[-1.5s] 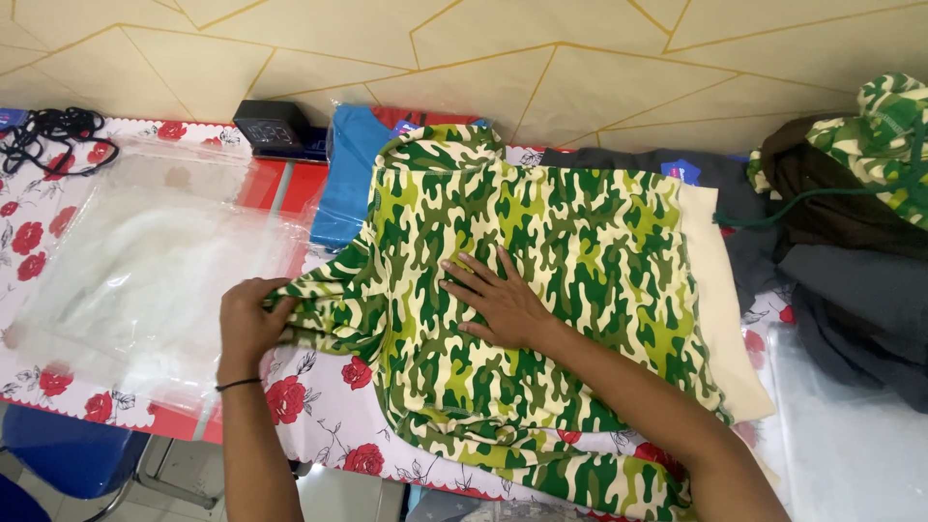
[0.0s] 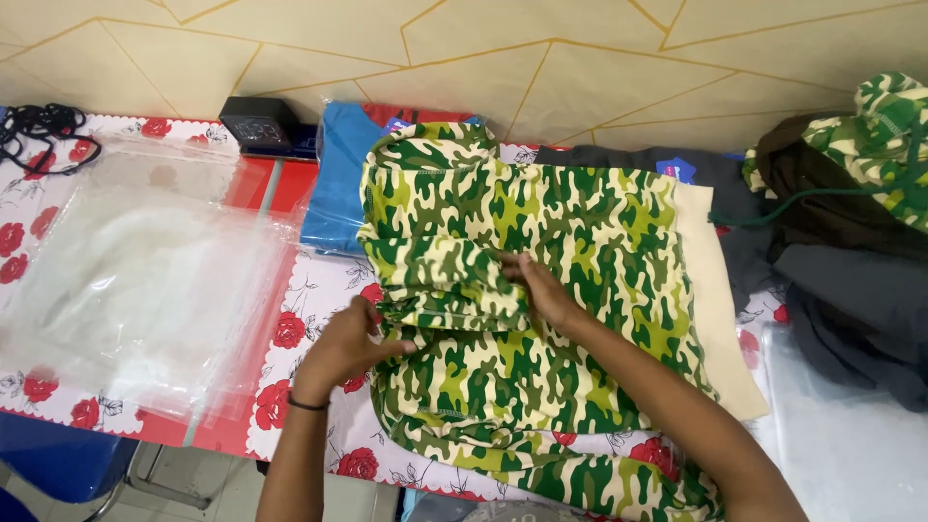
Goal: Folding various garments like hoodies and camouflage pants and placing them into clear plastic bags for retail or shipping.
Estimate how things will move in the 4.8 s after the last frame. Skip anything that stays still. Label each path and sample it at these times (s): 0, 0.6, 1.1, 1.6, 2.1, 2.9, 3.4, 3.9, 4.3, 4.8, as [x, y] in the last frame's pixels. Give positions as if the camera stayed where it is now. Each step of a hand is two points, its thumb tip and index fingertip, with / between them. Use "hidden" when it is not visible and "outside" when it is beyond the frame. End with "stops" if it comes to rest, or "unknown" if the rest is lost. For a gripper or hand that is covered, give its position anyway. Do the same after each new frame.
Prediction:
left hand: [412, 349]/[376, 323] [384, 361]/[366, 339] [387, 358]/[385, 352] [390, 375]/[392, 366] [373, 369]/[368, 354] [393, 276]/[390, 237] [398, 269]/[385, 229] [441, 279]/[427, 236] [441, 278]/[428, 237] [487, 308]/[494, 297]
right hand: [518, 255]/[498, 253] [514, 274]/[506, 259] [447, 276]/[443, 246] [400, 222]/[400, 220] [395, 329]/[407, 308] [417, 268]/[391, 236] [442, 272]/[435, 228] [474, 324]/[468, 264] [523, 317]/[507, 273] [530, 323]/[511, 288]

